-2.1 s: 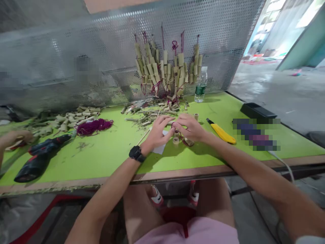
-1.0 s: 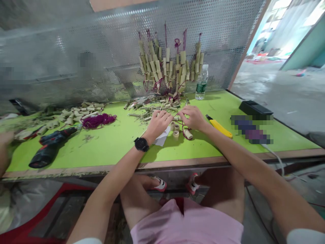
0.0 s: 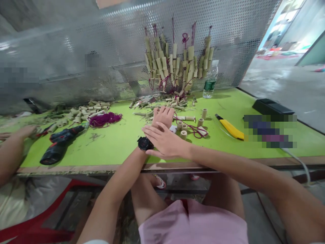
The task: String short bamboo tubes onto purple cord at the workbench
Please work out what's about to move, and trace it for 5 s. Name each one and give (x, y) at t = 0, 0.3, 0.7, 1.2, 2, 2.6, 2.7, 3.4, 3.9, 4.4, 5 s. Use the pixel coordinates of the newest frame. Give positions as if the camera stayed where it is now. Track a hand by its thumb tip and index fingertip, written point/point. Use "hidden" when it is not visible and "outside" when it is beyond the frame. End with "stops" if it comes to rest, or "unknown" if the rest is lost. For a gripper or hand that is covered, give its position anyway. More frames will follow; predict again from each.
purple cord strung with bamboo tubes: (195, 129) (196, 130) (195, 131) (195, 132) (196, 128) (197, 134) (196, 136) (196, 131) stops
left hand: (178, 117)/(176, 110) (172, 113)/(173, 107) (169, 114)/(173, 112) (173, 116)/(177, 113) (169, 108)/(169, 114) (182, 116)/(179, 122) (181, 116)/(178, 122) (181, 118)/(180, 123) (180, 116)/(178, 121) (182, 118)/(180, 124) (180, 116)/(179, 121)
right hand: (144, 153)/(141, 136) (143, 154)/(139, 138) (145, 158)/(133, 150) (177, 118)/(179, 123) (202, 96)/(201, 102) (182, 122)/(175, 101) (179, 125)/(170, 109) (186, 115)/(184, 121) (180, 119)/(179, 122) (180, 114)/(180, 116) (179, 116)/(180, 119)

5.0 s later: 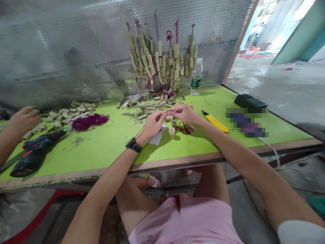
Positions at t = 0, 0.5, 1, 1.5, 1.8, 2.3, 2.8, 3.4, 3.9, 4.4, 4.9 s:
purple cord strung with bamboo tubes: (184, 128) (184, 129) (184, 128) (185, 128) (184, 129) (185, 129) (185, 131) (185, 131) (170, 118) stops
short bamboo tube: (172, 133) (172, 133) (172, 133) (172, 133) (172, 128) (166, 125) (162, 118) stops
left hand: (167, 114)/(167, 119) (168, 114)/(168, 119) (167, 114)/(166, 119) (174, 137)/(169, 132) (168, 131)/(168, 127) (168, 128)/(169, 125) (162, 120)/(162, 117) stops

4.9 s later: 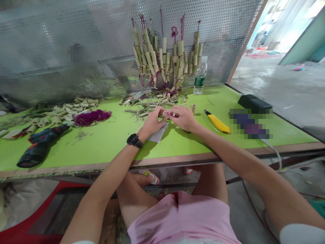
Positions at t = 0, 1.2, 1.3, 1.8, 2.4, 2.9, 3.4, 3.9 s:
purple cord strung with bamboo tubes: (172, 115) (173, 115) (174, 115) (174, 115) (187, 130) stops
left hand: (166, 117)/(165, 114) (166, 117)/(164, 113) (166, 117)/(164, 113) (167, 117)/(166, 114) (171, 119)/(173, 113) (167, 114)/(168, 112) (168, 116)/(167, 108) (168, 117)/(168, 112)
right hand: (167, 114)/(164, 114) (167, 113)/(163, 115) (168, 113)/(163, 114) (168, 114)/(165, 110) (170, 108)/(168, 106) (168, 111)/(168, 110) (170, 108)/(170, 111) (170, 112)/(170, 114)

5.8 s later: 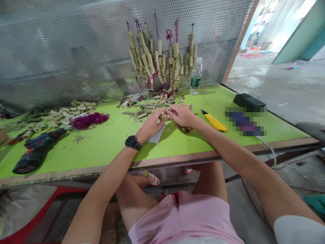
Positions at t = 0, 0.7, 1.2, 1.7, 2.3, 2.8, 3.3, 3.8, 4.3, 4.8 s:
short bamboo tube: (164, 116) (164, 115) (164, 115) (165, 115) (166, 115) (166, 109) (168, 106) stops
left hand: (167, 118)/(168, 112) (167, 118)/(168, 112) (167, 118)/(166, 110) (169, 116)/(165, 114) (164, 112)/(166, 110) (168, 113)/(166, 106) stops
right hand: (167, 112)/(166, 114) (168, 110)/(167, 112) (167, 112)/(166, 114) (164, 115)/(166, 117) (164, 108)/(168, 114) (165, 101)/(171, 110) (167, 97)/(174, 108) (168, 100)/(173, 109) (166, 104)/(169, 108) (165, 104)/(169, 107)

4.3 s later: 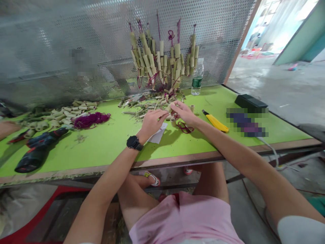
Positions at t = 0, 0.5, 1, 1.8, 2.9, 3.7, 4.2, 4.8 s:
purple cord strung with bamboo tubes: (184, 127) (184, 127) (184, 127) (183, 126) (181, 118) (163, 130) (158, 131) (180, 114)
short bamboo tube: (170, 108) (170, 108) (169, 109) (175, 102) (186, 91) (167, 110) (163, 108) (163, 128)
left hand: (169, 114)/(168, 115) (168, 114)/(168, 116) (168, 114)/(167, 116) (138, 99)/(148, 107) (154, 108)/(148, 117) (170, 115)/(168, 109) (164, 107)/(164, 106) (166, 122)/(171, 126)
right hand: (168, 104)/(171, 108) (167, 104)/(171, 108) (167, 104)/(171, 108) (174, 97)/(176, 99) (188, 84)/(190, 84) (165, 109)/(165, 108) (167, 113)/(163, 106) (181, 98)/(176, 96)

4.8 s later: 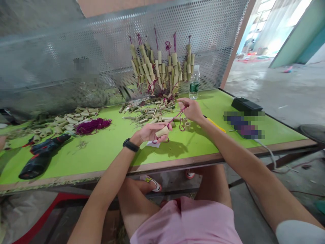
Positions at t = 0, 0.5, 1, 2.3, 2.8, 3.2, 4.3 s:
purple cord strung with bamboo tubes: (178, 118) (156, 133) (156, 135) (157, 137) (157, 138) (157, 139) (159, 126)
short bamboo tube: (162, 132) (147, 108) (155, 110) (160, 119) (161, 119) (161, 120) (156, 116)
left hand: (164, 126)/(169, 130) (144, 103)/(138, 96) (156, 108)/(144, 98) (165, 119)/(164, 114) (165, 121)/(165, 115) (165, 122)/(166, 116) (158, 114)/(155, 106)
right hand: (179, 103)/(174, 101) (176, 108)/(176, 100) (159, 123)/(162, 127) (165, 119)/(163, 114) (164, 117)/(163, 115) (165, 117)/(165, 118) unknown

